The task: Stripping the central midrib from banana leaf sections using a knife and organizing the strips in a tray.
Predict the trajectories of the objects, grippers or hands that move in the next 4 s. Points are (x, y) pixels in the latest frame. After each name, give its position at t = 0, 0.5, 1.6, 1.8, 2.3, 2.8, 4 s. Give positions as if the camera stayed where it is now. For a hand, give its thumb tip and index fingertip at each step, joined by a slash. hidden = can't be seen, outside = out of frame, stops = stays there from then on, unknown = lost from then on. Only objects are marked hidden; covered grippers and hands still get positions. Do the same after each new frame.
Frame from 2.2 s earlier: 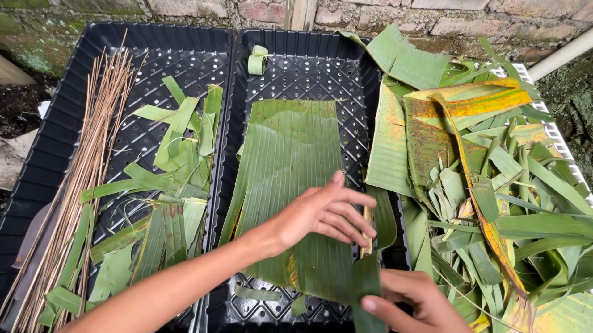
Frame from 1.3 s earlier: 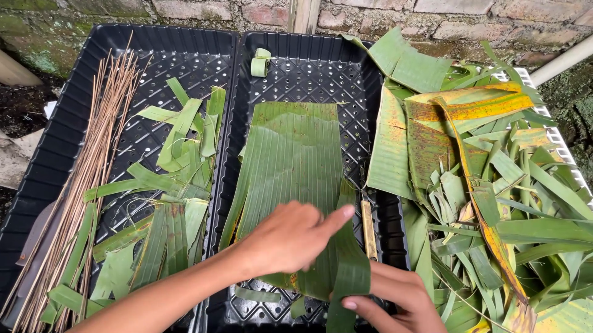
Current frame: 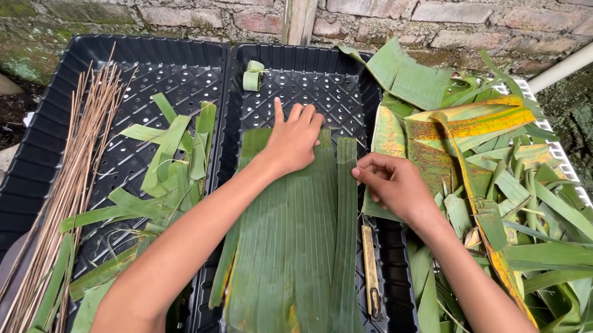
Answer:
wide green banana leaf section: (285, 227) (293, 242) (294, 282) (293, 279) (293, 276) (272, 253) (284, 220)
bunch of long banana leaf strips: (346, 231) (348, 233) (356, 257) (355, 256) (353, 258) (348, 250) (362, 244)
left hand: (314, 140)/(319, 124) (338, 135)/(345, 136) (350, 170)/(352, 166) (350, 171)/(353, 164) (345, 174)/(350, 166) (340, 143)/(338, 153) (370, 199)/(360, 216)
right hand: (359, 174)/(354, 174) (361, 167)/(359, 170) (364, 178)/(384, 195) (365, 179)/(382, 193) (366, 175)/(376, 182) (357, 173)/(350, 176) (387, 153)/(385, 168)

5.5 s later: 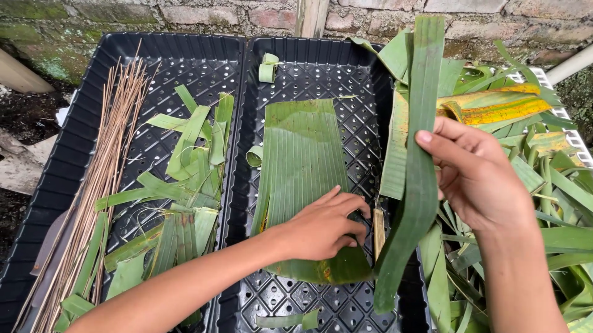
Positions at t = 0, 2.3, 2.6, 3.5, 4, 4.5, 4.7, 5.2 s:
wide green banana leaf section: (301, 185) (305, 172) (305, 172) (313, 187) (313, 202) (321, 222) (322, 221) (321, 228)
bunch of long banana leaf strips: (420, 176) (367, 206) (363, 175) (357, 194) (360, 211) (370, 221) (370, 220) (371, 226)
left hand: (353, 241)/(358, 246) (367, 197)/(387, 201) (365, 180)/(361, 190) (332, 95)/(336, 89) (348, 110)/(355, 111) (368, 129)/(370, 125) (370, 132)/(376, 123) (350, 139)/(356, 131)
right hand: (418, 139)/(411, 137) (409, 181)/(381, 188) (364, 118)/(361, 127) (357, 154)/(356, 163) (359, 160)/(361, 163) (367, 141)/(377, 148) (372, 143)/(377, 149) (364, 147)/(375, 154)

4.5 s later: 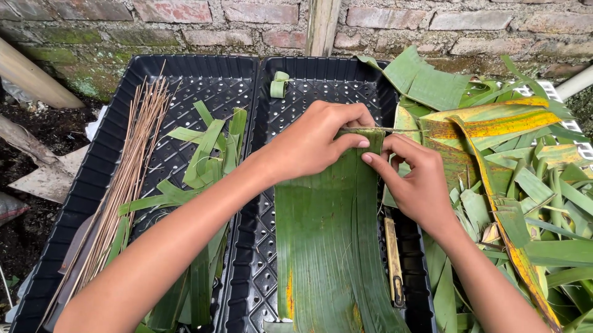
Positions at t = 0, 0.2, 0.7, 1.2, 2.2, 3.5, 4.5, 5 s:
wide green banana leaf section: (320, 231) (321, 230) (322, 237) (321, 243) (312, 242) (305, 200) (322, 219) (326, 223)
bunch of long banana leaf strips: (369, 231) (369, 231) (371, 237) (369, 242) (370, 240) (356, 229) (374, 180) (396, 205)
left hand: (365, 143)/(367, 139) (367, 146)/(372, 137) (350, 152)/(356, 145) (349, 156)/(346, 157) (345, 140)/(349, 148) (376, 191)/(378, 203) (369, 170)/(359, 167) (337, 193)/(360, 185)
right hand: (367, 154)/(376, 162) (372, 156)/(377, 162) (365, 160)/(375, 167) (362, 165)/(381, 177) (352, 163)/(348, 176) (385, 140)/(374, 144) (374, 184)/(373, 188) (387, 184)/(383, 185)

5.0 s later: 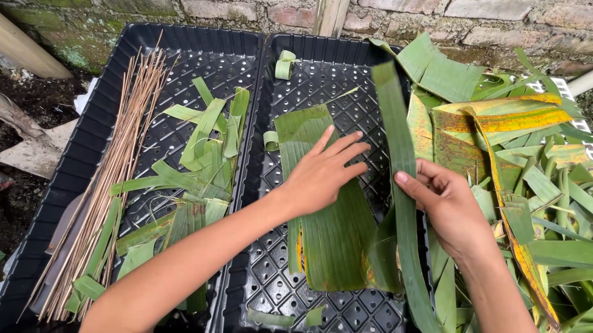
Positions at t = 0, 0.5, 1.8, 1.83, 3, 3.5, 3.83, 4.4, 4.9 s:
wide green banana leaf section: (329, 213) (310, 171) (314, 185) (315, 185) (318, 198) (323, 206) (325, 210) (326, 219) (328, 225)
bunch of long banana leaf strips: (405, 199) (451, 190) (360, 194) (359, 193) (359, 199) (364, 212) (369, 216) (367, 220) (368, 225)
left hand: (343, 183)/(367, 176) (342, 222)/(368, 212) (320, 108)/(322, 101) (319, 107)/(319, 94) (343, 92)/(358, 83) (358, 99)/(383, 87) (351, 140)/(359, 120) (353, 133)/(349, 129) (349, 140)/(335, 139)
right hand: (397, 177)/(392, 176) (448, 182)/(431, 179) (356, 128)/(355, 131) (354, 129)/(352, 132) (361, 147)/(362, 134) (372, 151)/(372, 142) (375, 155)/(373, 152) (362, 152)/(367, 150) (366, 156)/(368, 155)

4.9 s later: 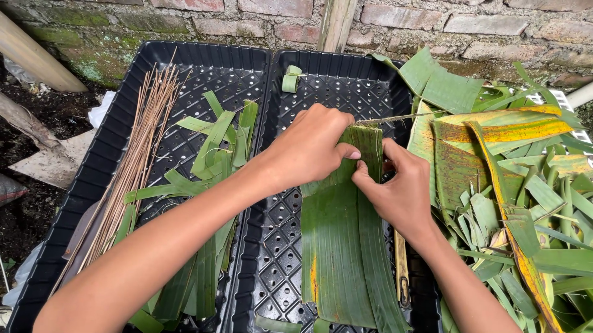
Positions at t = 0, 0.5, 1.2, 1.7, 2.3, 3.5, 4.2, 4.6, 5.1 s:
wide green banana leaf section: (334, 231) (340, 236) (347, 241) (322, 205) (331, 175) (334, 204) (334, 204) (334, 204) (324, 186)
bunch of long banana leaf strips: (372, 231) (381, 236) (408, 242) (426, 222) (462, 198) (391, 236) (373, 205) (367, 212) (361, 215)
left hand: (354, 149)/(341, 148) (344, 148)/(330, 158) (353, 137)/(355, 147) (347, 107)/(349, 85) (365, 234)/(374, 236) (421, 256)/(419, 280) (377, 239)/(372, 266) (331, 169)/(327, 175) (324, 131)/(312, 104)
right hand: (370, 164)/(372, 164) (375, 164)/(377, 160) (397, 190)/(425, 201) (437, 190)/(435, 162) (511, 124)/(511, 107) (414, 170)/(412, 154) (395, 148)/(374, 147) (356, 159)/(352, 158) (347, 165)/(348, 166)

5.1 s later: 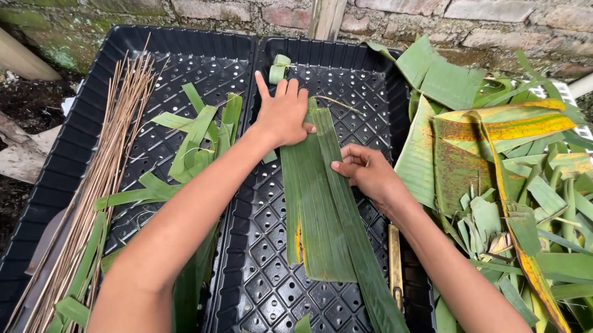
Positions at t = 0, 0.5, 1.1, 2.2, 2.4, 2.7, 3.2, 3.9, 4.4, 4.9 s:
wide green banana leaf section: (310, 194) (313, 226) (311, 279) outside (323, 331) (307, 305) (309, 228) (362, 223) (330, 215) (319, 226)
bunch of long banana leaf strips: (352, 217) (348, 223) (352, 247) (371, 277) (393, 266) (386, 264) (444, 267) (437, 244) (451, 229) (445, 237)
left hand: (314, 127)/(301, 98) (318, 109)/(330, 119) (345, 161)/(353, 146) (341, 213)/(345, 220) (344, 209)/(346, 216) (346, 163)/(338, 185) (306, 114)/(279, 93) (360, 298)/(357, 296) (342, 308)/(338, 302) (319, 177)/(323, 169)
right hand: (337, 165)/(339, 165) (336, 164)/(337, 156) (338, 172)/(339, 157) (358, 192)/(368, 196) (364, 197)/(373, 203) (362, 208)/(354, 183) (437, 224)/(427, 180) (468, 149)/(462, 117) (505, 124)/(517, 122) (454, 129)/(456, 117)

